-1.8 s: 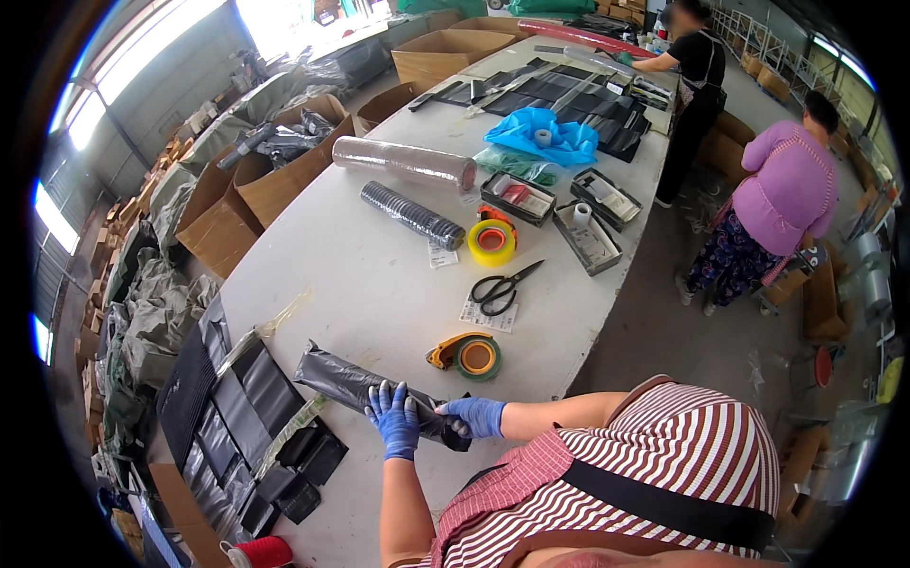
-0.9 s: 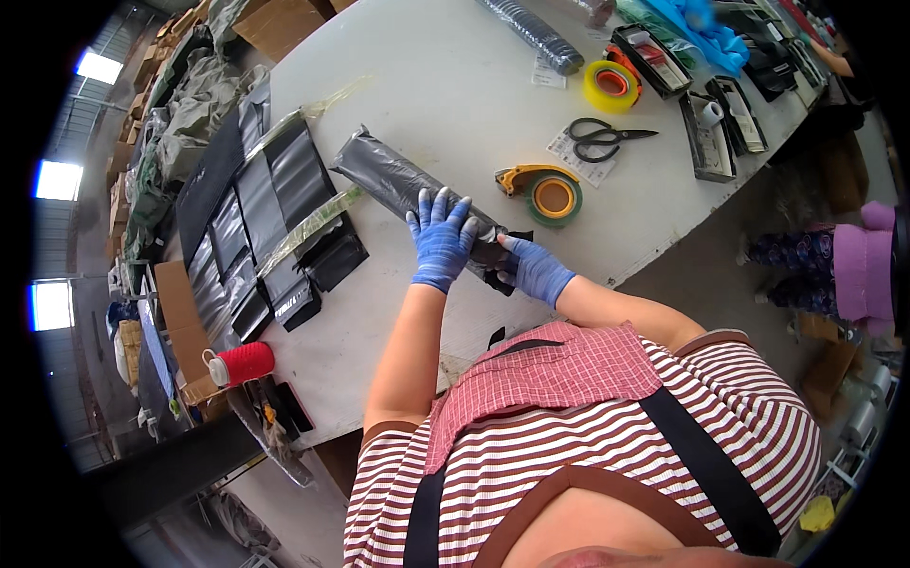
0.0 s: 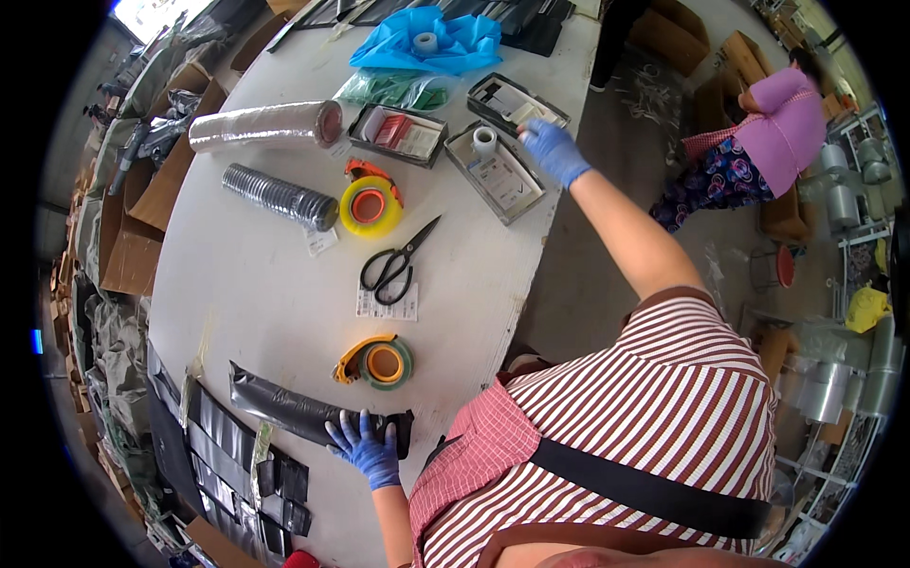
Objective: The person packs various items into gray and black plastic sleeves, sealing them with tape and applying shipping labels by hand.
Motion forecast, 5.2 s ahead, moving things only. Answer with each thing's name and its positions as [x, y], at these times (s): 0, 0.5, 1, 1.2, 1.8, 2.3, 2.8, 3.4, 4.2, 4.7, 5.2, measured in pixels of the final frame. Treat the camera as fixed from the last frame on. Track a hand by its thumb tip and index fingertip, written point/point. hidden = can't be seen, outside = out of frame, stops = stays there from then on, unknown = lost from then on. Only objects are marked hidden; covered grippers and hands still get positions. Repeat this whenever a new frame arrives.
small white card: hidden hidden [523, 117] [519, 101] [399, 420] [379, 436] hidden hidden hidden hidden hidden
left hand: [393, 430]/[365, 413] [391, 433]/[363, 417] [389, 428]/[362, 412] [392, 426]/[360, 410] [380, 435]/[373, 432] [368, 440]/[363, 439] [365, 442]/[362, 442] [378, 453]/[371, 448] [395, 433]/[403, 431] [392, 441]/[398, 439] [373, 431]/[354, 417]
right hand: [520, 138]/[515, 135] [534, 122]/[529, 121] [531, 108]/[527, 102] [524, 105]/[521, 95] [402, 416]/[407, 416] [374, 428]/[375, 432] [366, 431]/[364, 431] [390, 437]/[383, 438] [407, 435]/[396, 431] [492, 404]/[491, 399] [408, 399]/[411, 389]

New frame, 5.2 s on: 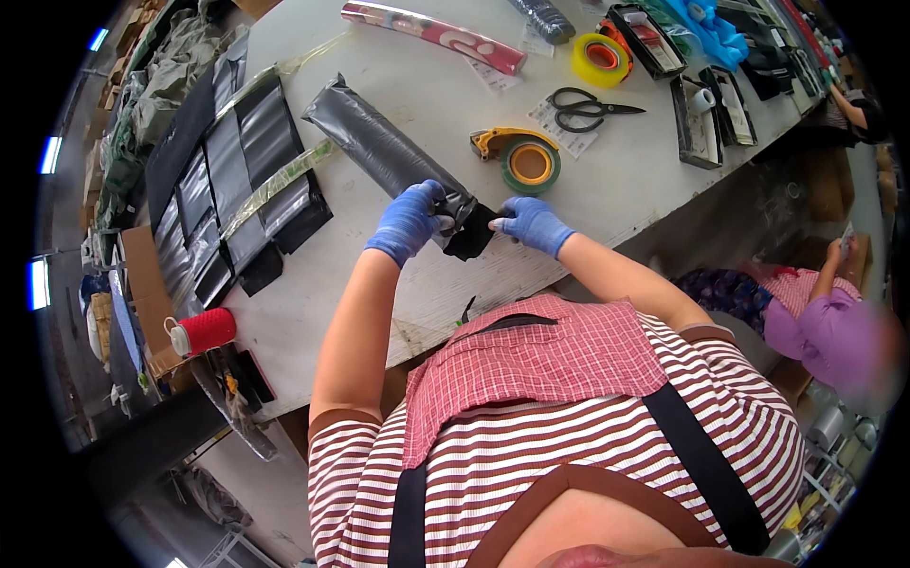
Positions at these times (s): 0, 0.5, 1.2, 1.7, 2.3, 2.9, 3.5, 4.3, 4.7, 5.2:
dark gray plastic-wrapped parcel: [395, 165] [386, 158] [384, 158] [425, 164] [404, 177] [414, 186] stops
white shipping label: [563, 126] [563, 126] [563, 126] [563, 126] [545, 128] [548, 154] [562, 153] [522, 191] [532, 234] [407, 163]
left hand: [447, 223]/[439, 197] [454, 221]/[450, 200] [444, 230]/[430, 229] [406, 258]/[401, 248] [439, 253]/[391, 234] [549, 183]/[547, 188] [565, 212]/[559, 189] [512, 234]/[496, 213] [501, 254]/[502, 249] [390, 201]/[390, 191]
right hand: [500, 221]/[504, 217] [479, 209]/[476, 213] [458, 198]/[461, 185] [451, 252]/[462, 243] [554, 157]/[556, 150] [576, 194]/[574, 174] [587, 197]/[576, 206] [558, 223]/[548, 230] [525, 261]/[521, 254] [680, 264]/[688, 267]

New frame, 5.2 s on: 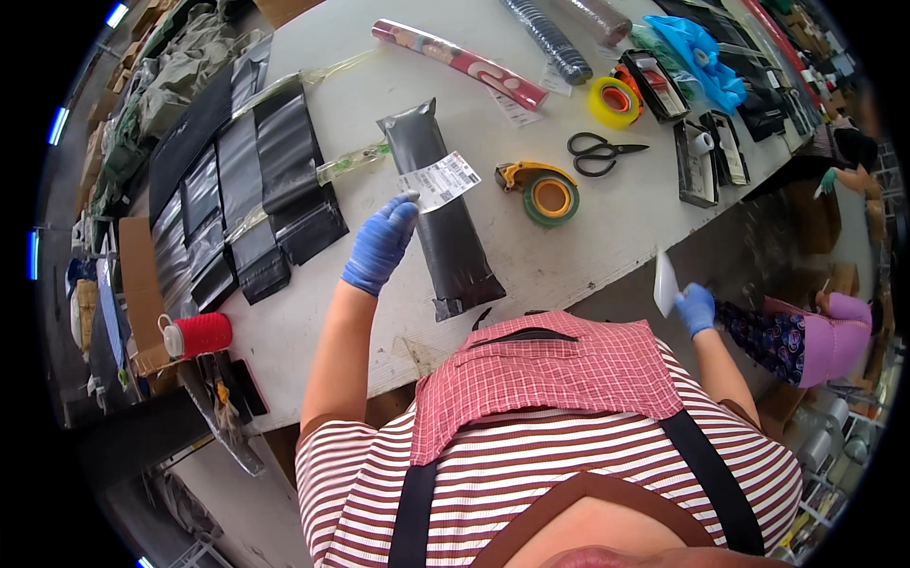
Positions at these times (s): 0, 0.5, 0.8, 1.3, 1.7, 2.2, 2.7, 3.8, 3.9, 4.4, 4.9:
dark gray plastic-wrapped parcel: [441, 213] [442, 217] [442, 206] [428, 220] [428, 220] [428, 220] [387, 217] [389, 203] [389, 203] [415, 155] hidden
white shipping label: [439, 182] [448, 185] [437, 187] [428, 202] [428, 202] [428, 202] [428, 202] [428, 202] [428, 202] [403, 135] hidden
orange dispenser with green tape: [545, 192] [545, 192] [540, 191] [558, 252] [542, 305] [546, 288] [434, 287] [522, 238] [532, 225] [543, 212] [543, 212]
left hand: [415, 217]/[416, 207] [447, 180]/[436, 151] [469, 219]/[432, 170] [493, 237]/[522, 250] [479, 312]/[491, 314] [410, 298]/[381, 286] [401, 298]/[389, 280] [359, 301]/[357, 298] [389, 272]/[360, 267] [457, 207]/[428, 180] [490, 71]/[494, 61]
right hand: [677, 297]/[684, 300] [615, 250]/[617, 247] [541, 183]/[541, 166] [571, 255]/[565, 215] [567, 326]/[552, 275] [565, 304]/[558, 264] [468, 299]/[441, 258] [516, 229]/[504, 213] [527, 215]/[519, 198] [465, 222]/[447, 197] [480, 30]/[488, 17]

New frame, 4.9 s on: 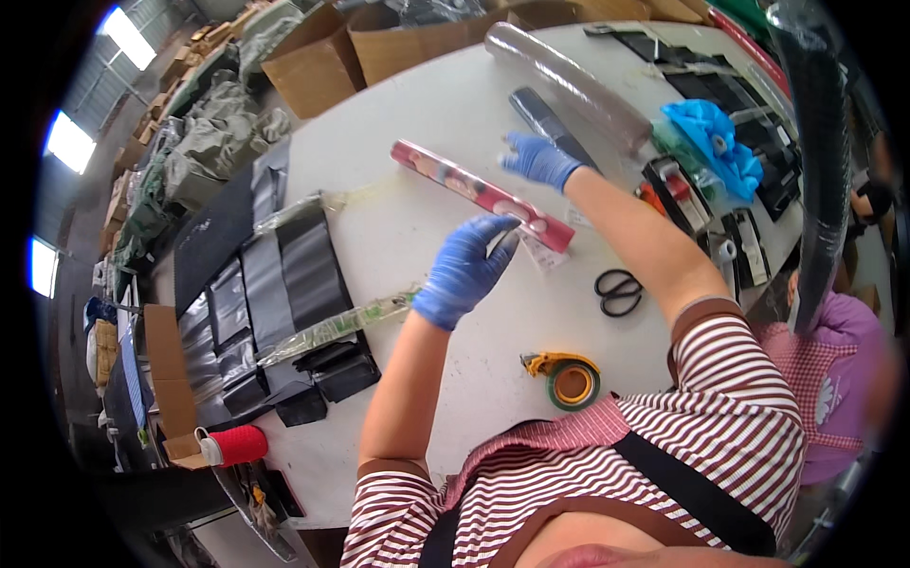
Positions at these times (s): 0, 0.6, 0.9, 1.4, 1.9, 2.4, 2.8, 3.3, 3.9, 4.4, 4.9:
red patterned roll: [482, 195] [480, 256] [484, 343] [491, 342] [491, 342] [491, 342] [491, 342] [491, 342] [478, 349] [495, 338] [487, 333]
white shipping label: [543, 254] [464, 277] [445, 387] [454, 400] [453, 401] [448, 405] [437, 362] [620, 299] [624, 321] stops
black scissors: [620, 291] [620, 291] [620, 291] [620, 291] [620, 291] [627, 287] [632, 286] [647, 281] [648, 289] stops
left hand: [514, 244]/[516, 226] [487, 333]/[484, 305] [464, 435]/[461, 406] [476, 436]/[471, 421] [460, 424]/[458, 414] [457, 419]/[452, 411] [448, 383]/[443, 385] [624, 333]/[618, 316] [520, 399]/[477, 377] [515, 400]/[510, 380] [310, 335]/[307, 326]
right hand: [496, 165]/[503, 145] [479, 283]/[482, 287] [489, 383]/[498, 375] [533, 381]/[540, 357] [617, 289]/[622, 272] [614, 289]/[610, 278] [622, 294]/[617, 275] [640, 289]/[638, 270] [539, 404]/[533, 395] [500, 364]/[504, 350] [506, 378]/[514, 333]

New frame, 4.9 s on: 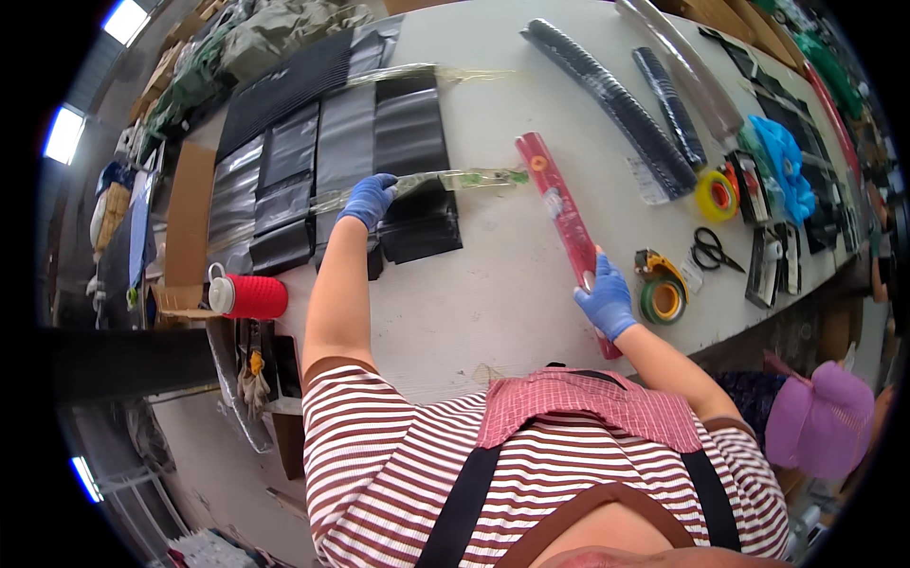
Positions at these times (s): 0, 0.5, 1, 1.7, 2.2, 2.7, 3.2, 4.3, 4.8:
red patterned roll: [573, 239] [580, 238] [577, 236] [600, 248] [591, 309] [597, 335] [601, 320] [519, 311] [533, 312]
gray plastic sleeve: [346, 156] [350, 173] [348, 158] [395, 103] [516, 160] [531, 170] [526, 159] [514, 164] [513, 166]
left hand: [389, 186]/[387, 178] [357, 236]/[355, 230] [326, 211]/[334, 204] [403, 208]/[407, 185] [543, 266]/[540, 258] [554, 263]/[550, 255] [554, 271]/[555, 271] [508, 274]/[506, 273] [514, 277]/[513, 274]
right hand: [580, 287]/[603, 244] [587, 290]/[609, 246] [582, 282]/[607, 242] [604, 288]/[607, 268] [626, 385]/[635, 352] [631, 397]/[638, 367] [613, 362]/[620, 339] [563, 273]/[561, 270] [570, 276]/[571, 274]

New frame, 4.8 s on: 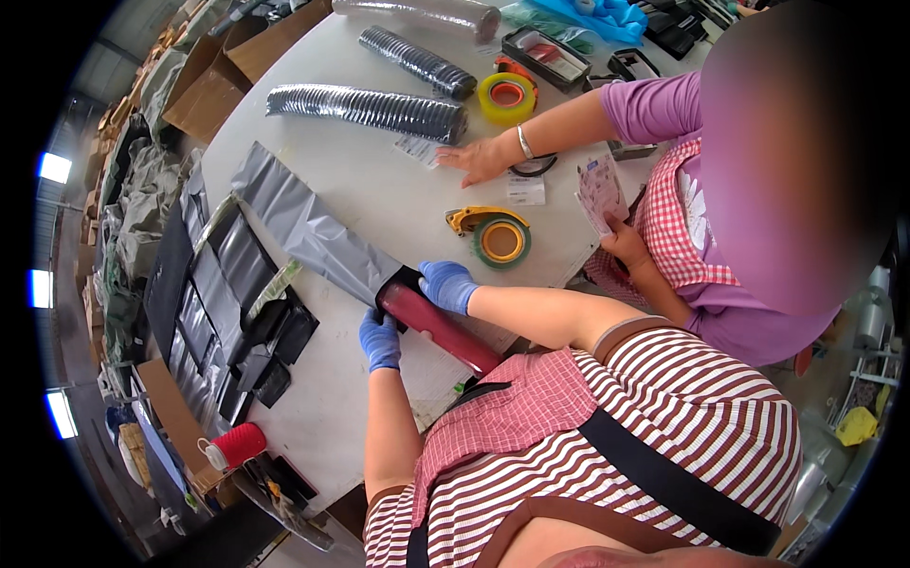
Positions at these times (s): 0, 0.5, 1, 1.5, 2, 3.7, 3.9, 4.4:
red patterned roll: [431, 322] [432, 326] [432, 328] [435, 327] [434, 325] [479, 347] [426, 299] hidden
gray plastic sleeve: [316, 231] [318, 232] [317, 232] [315, 233] [318, 234] [369, 261] [339, 233] [369, 253]
left hand: [388, 310]/[387, 307] [391, 316]/[392, 314] [393, 318]/[391, 321] [393, 316]/[392, 320] [394, 315]/[392, 317] [468, 360]/[467, 352] [424, 321]/[428, 320] [450, 366]/[452, 362]
right hand: [422, 279]/[425, 275] [424, 285]/[429, 278] [426, 286]/[431, 279] [427, 285]/[432, 279] [428, 285]/[432, 278] [498, 338]/[494, 333] [464, 309]/[468, 308] [471, 327]/[479, 319]

